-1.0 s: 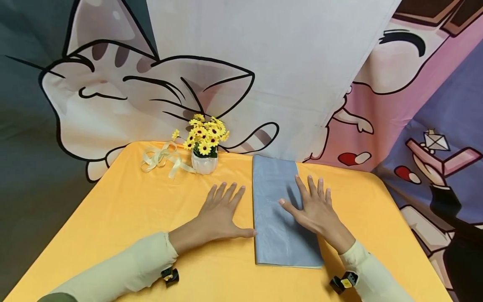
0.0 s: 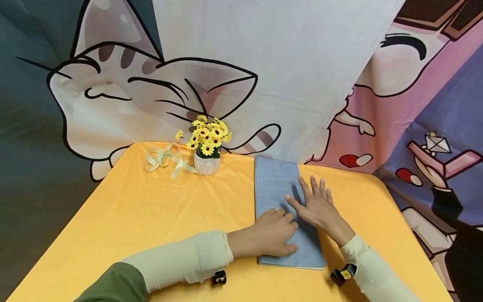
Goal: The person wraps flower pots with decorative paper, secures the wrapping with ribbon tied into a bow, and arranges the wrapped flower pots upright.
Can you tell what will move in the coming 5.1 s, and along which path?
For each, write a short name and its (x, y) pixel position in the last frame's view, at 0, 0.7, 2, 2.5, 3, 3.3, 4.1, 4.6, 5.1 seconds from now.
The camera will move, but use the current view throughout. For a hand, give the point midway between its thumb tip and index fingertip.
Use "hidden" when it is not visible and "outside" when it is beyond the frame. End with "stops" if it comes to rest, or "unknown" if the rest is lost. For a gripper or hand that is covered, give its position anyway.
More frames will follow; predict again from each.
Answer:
blue wrapping paper: (284, 208) (286, 212) (289, 214) (289, 212) (285, 213) (283, 213) (265, 204) (262, 209) (266, 209)
left hand: (295, 241) (297, 217) (292, 205) (290, 200) (281, 192) (269, 188) (227, 187) (221, 176) (221, 186)
right hand: (293, 187) (300, 182) (304, 188) (293, 187) (290, 189) (286, 198) (291, 200) (292, 200) (297, 201)

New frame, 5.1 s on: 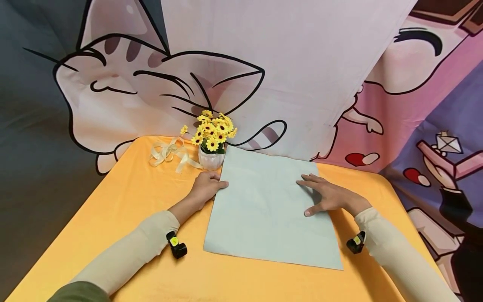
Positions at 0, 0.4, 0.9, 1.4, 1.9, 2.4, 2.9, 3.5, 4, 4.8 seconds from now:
left hand: (225, 183) (223, 181) (242, 189) (242, 193) (242, 193) (242, 192) (225, 177) (210, 155) (209, 156) (213, 149)

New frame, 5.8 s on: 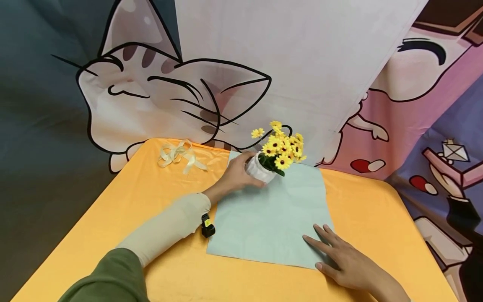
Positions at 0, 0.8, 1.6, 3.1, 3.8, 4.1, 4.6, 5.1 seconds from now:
white pot of yellow flowers: (273, 159) (311, 179) (332, 199) (332, 197) (333, 197) (332, 198) (328, 197) (328, 197)
left hand: (262, 169) (295, 185) (316, 198) (317, 196) (318, 195) (313, 194) (285, 191) (249, 191)
right hand: (308, 252) (309, 251) (310, 253) (309, 252) (309, 252) (308, 253) (313, 246) (312, 200)

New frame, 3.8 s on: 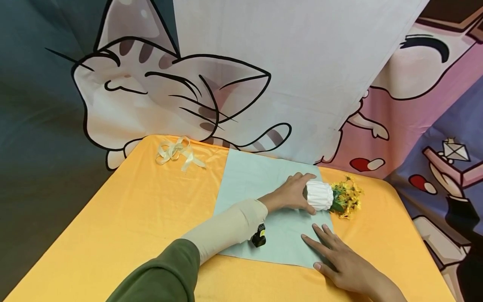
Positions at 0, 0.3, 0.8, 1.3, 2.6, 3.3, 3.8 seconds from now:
white pot of yellow flowers: (332, 196) (331, 197) (327, 196) (327, 196) (315, 193) stops
left hand: (317, 194) (312, 193) (284, 189) (248, 189) (227, 184) (244, 170) (264, 155)
right hand: (308, 250) (306, 252) (312, 245) (311, 199) (305, 194) stops

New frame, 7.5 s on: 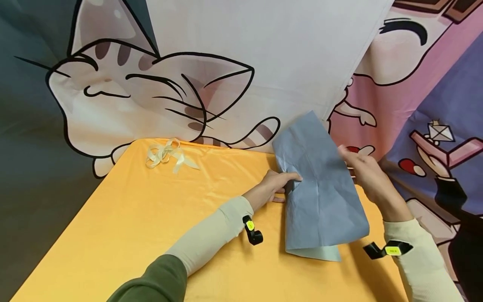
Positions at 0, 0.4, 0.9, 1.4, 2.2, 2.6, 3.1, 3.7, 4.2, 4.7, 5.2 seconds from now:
blue wrapping paper: (318, 189) (321, 198) (320, 199) (320, 202) (312, 210) (313, 210) (311, 209) (321, 194) (315, 196) (313, 189) (306, 179)
white pot of yellow flowers: hidden hidden hidden hidden (338, 175) (338, 177) (338, 175) (338, 173) (340, 182) (331, 171) (312, 154)
left hand: (294, 178) (287, 175) (286, 174) (284, 174) (284, 174) (290, 170) (293, 180) (297, 186) (297, 185) (295, 185) (290, 186)
right hand: (335, 156) (341, 183) (344, 178) (302, 184) (299, 188) (300, 186) (301, 184) (300, 199) (294, 215) (292, 216) (304, 203)

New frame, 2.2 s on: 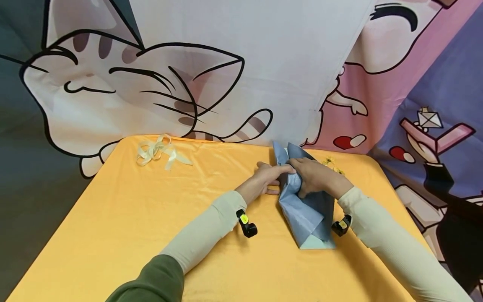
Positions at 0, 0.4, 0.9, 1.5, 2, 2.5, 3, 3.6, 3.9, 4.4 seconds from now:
blue wrapping paper: (306, 201) (307, 201) (305, 200) (315, 186) (309, 188) (306, 181) (300, 171) stops
white pot of yellow flowers: (331, 166) (331, 168) (331, 166) (331, 164) (333, 173) (324, 163) (305, 146) (297, 144) stops
left hand: (277, 167) (283, 163) (287, 173) (291, 179) (291, 177) (289, 177) (284, 179) (284, 181) (285, 178) (287, 173)
right hand: (293, 180) (294, 178) (295, 176) (294, 192) (289, 208) (287, 209) (298, 195) (303, 181) stops

